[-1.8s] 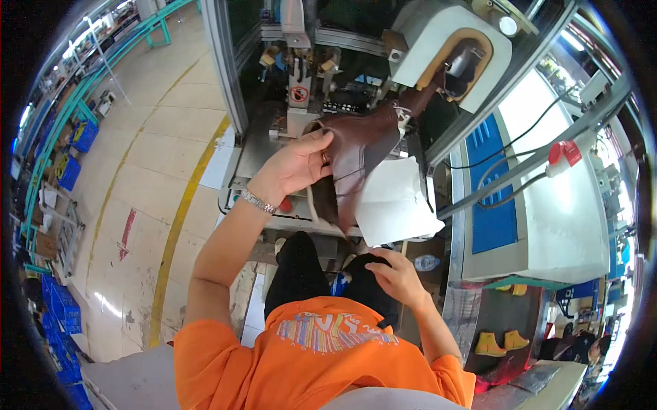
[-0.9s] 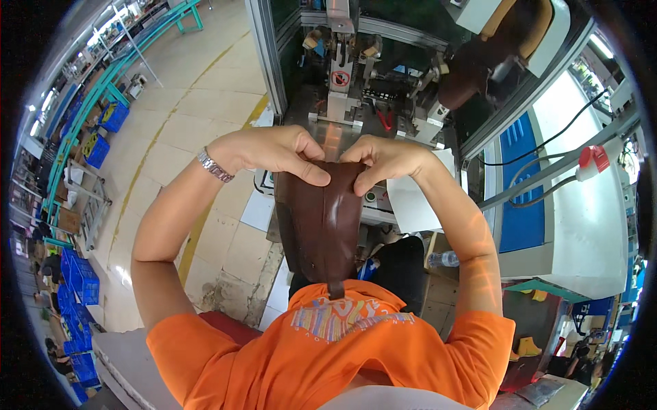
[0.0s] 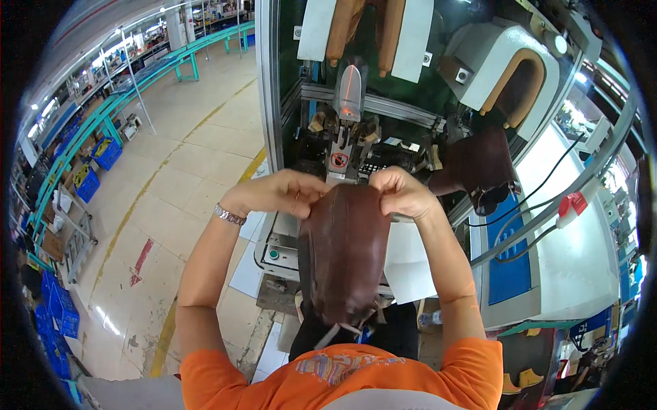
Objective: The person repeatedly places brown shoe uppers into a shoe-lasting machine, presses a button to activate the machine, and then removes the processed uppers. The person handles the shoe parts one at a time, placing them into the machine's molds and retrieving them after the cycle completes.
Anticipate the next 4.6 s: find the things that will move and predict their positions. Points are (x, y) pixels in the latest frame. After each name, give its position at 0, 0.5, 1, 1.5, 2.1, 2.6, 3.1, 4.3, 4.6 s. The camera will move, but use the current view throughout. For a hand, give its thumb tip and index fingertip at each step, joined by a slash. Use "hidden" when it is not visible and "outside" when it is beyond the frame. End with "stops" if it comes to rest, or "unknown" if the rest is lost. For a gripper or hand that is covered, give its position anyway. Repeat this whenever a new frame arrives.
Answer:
brown leather boot upper: (345, 251) (351, 112) (354, 107) (352, 112) (357, 94) (347, 93) (352, 99) stops
left hand: (312, 215)/(326, 201) (323, 77)/(321, 72) (330, 69)/(318, 65) (321, 81)/(316, 72) (361, 133)/(372, 127) (347, 138)/(353, 126) (358, 153)/(360, 130) (348, 159)/(357, 135) (345, 156)/(356, 134)
right hand: (381, 213)/(376, 200) (381, 90)/(381, 87) (384, 75)/(384, 69) (389, 103)/(393, 106) (359, 146)/(351, 151) (352, 153)/(343, 154) (365, 154)/(353, 152) (355, 153)/(348, 153) (352, 152)/(346, 153)

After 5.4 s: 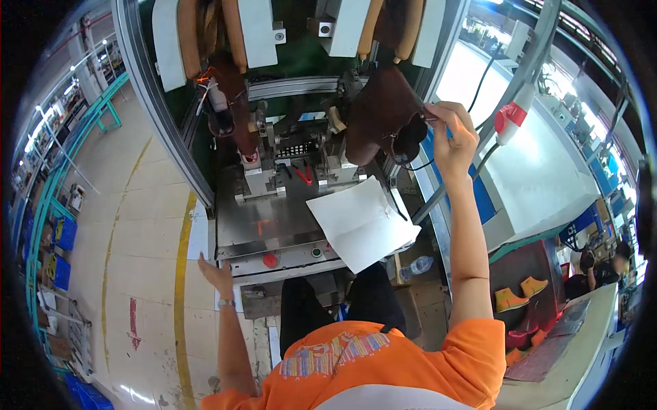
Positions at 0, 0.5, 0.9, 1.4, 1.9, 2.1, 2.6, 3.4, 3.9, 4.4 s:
brown leather boot upper: (385, 115) (372, 249) (418, 290) (514, 268) (532, 254) stops
brown leather boot upper: hidden hidden (532, 323) (532, 323) (532, 323) (522, 329) (538, 317) (430, 254) (402, 275) (399, 282)
left hand: (222, 260)/(202, 253) (410, 276)/(397, 248) (412, 266)/(420, 270) (368, 264)/(370, 261) (332, 288)/(338, 288) (337, 288)/(341, 288) (348, 306)/(350, 301) (399, 206)/(405, 224) (393, 250)/(388, 250) (376, 266)/(370, 262)
right hand: (435, 121)/(431, 110) (396, 242)/(410, 206) (442, 301)/(443, 292) (528, 266)/(525, 274) (500, 334)/(507, 342) (493, 345)/(493, 361) (533, 341)/(537, 337) (449, 292)/(449, 289) (403, 241)/(381, 221) (389, 256)/(385, 253)

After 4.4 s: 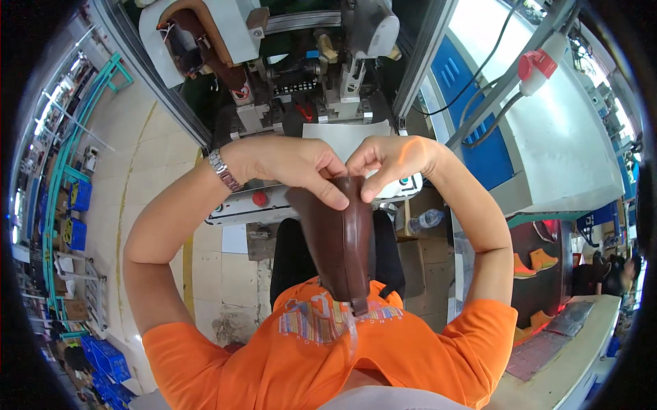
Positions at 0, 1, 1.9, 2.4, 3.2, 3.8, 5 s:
brown leather boot upper: (339, 238) (303, 180) (270, 131) (201, 250) (380, 36) (380, 40) (374, 34)
left hand: (343, 212)/(341, 206) (282, 212)/(286, 206) (286, 176)/(286, 158) (296, 169)/(306, 175) (335, 6)/(340, 8) (337, 64)/(342, 77) (340, 73)/(343, 75)
right hand: (362, 201)/(361, 197) (330, 210)/(322, 196) (302, 169)/(301, 161) (315, 176)/(309, 170) (416, 11)/(411, 11) (396, 84)/(379, 79) (373, 74)/(363, 70)

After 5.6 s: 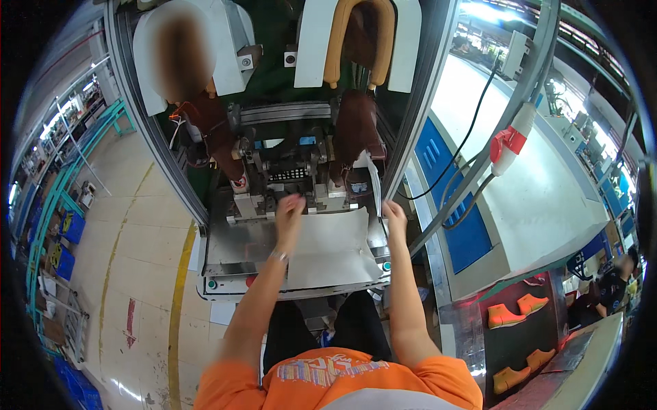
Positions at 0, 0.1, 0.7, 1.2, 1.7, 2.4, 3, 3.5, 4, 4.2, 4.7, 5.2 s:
brown leather boot upper: (211, 131) (211, 131) (211, 131) (211, 131) (211, 131) (211, 131) (210, 142) (287, 234) (377, 303) (419, 335) (514, 305) (511, 293)
left hand: (299, 202)/(292, 198) (270, 228)/(264, 222) (231, 275)/(224, 270) (234, 272)/(229, 268) (234, 273)/(229, 269) (236, 274)/(231, 269) (238, 272)/(232, 268) (232, 254)/(248, 244) (374, 290)/(379, 282) (411, 310)/(416, 313) (366, 309)/(369, 308) (291, 304)/(293, 304)
right hand: (384, 206)/(386, 203) (406, 245)/(412, 240) (391, 261)/(401, 258) (408, 258)/(401, 259) (409, 260)/(403, 258) (283, 167)/(279, 159) (194, 108)/(186, 99) (299, 144)/(293, 133) (390, 363)/(411, 324) (433, 366)/(442, 346) (529, 315)/(533, 310) (473, 324)/(482, 322)

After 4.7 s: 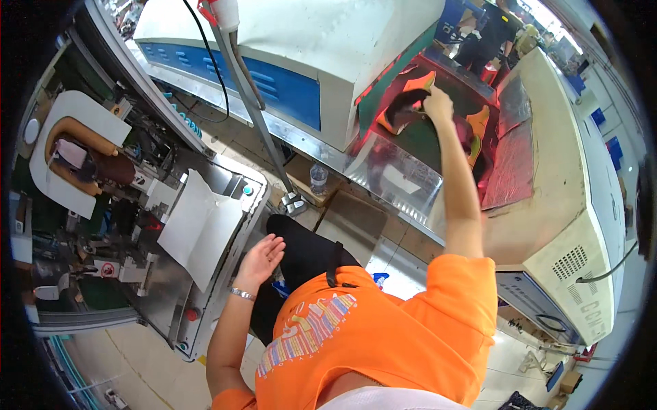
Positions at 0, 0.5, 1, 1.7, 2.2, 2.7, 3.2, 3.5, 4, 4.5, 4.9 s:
brown leather boot upper: (462, 129) (462, 129) (462, 129) (461, 99) (288, 175) (186, 300) (180, 324) (151, 329) (68, 277) (69, 251) (72, 252)
left hand: (269, 239)/(274, 234) (234, 293)/(237, 290) (192, 322)/(200, 322) (201, 323)/(207, 320) (217, 188)/(257, 187) (151, 288)/(166, 278) (144, 335)/(149, 321) (110, 339)/(113, 330) (46, 296)/(43, 288) (46, 274)/(43, 273) (53, 280)/(48, 279)
right hand: (428, 102)/(429, 94) (390, 149)/(397, 141) (456, 139)/(460, 139) (477, 112)/(474, 107) (368, 196)/(354, 159) (272, 310)/(240, 316) (139, 299)/(144, 301) (127, 302)/(126, 300) (47, 249)/(45, 248) (47, 222)/(45, 223) (58, 225)/(59, 216)

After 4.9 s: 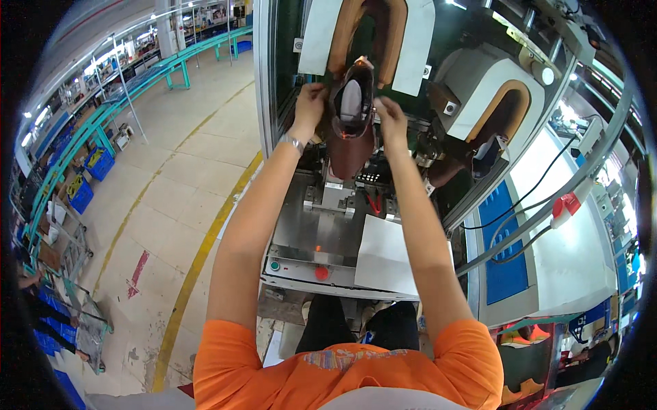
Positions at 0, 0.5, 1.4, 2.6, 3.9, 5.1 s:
brown leather boot upper: (351, 123) (347, 120) (349, 109) (346, 112) (341, 121) (351, 121)
left hand: (320, 95)/(317, 86) (342, 156)/(351, 138) (342, 168)/(354, 147) (333, 170)/(346, 150) (332, 103)/(329, 98) (335, 110)/(328, 107)
right hand: (382, 107)/(385, 104) (354, 169)/(341, 166) (350, 159)/(342, 157) (346, 162)/(340, 159) (350, 164)/(344, 165) (355, 162)/(348, 163)

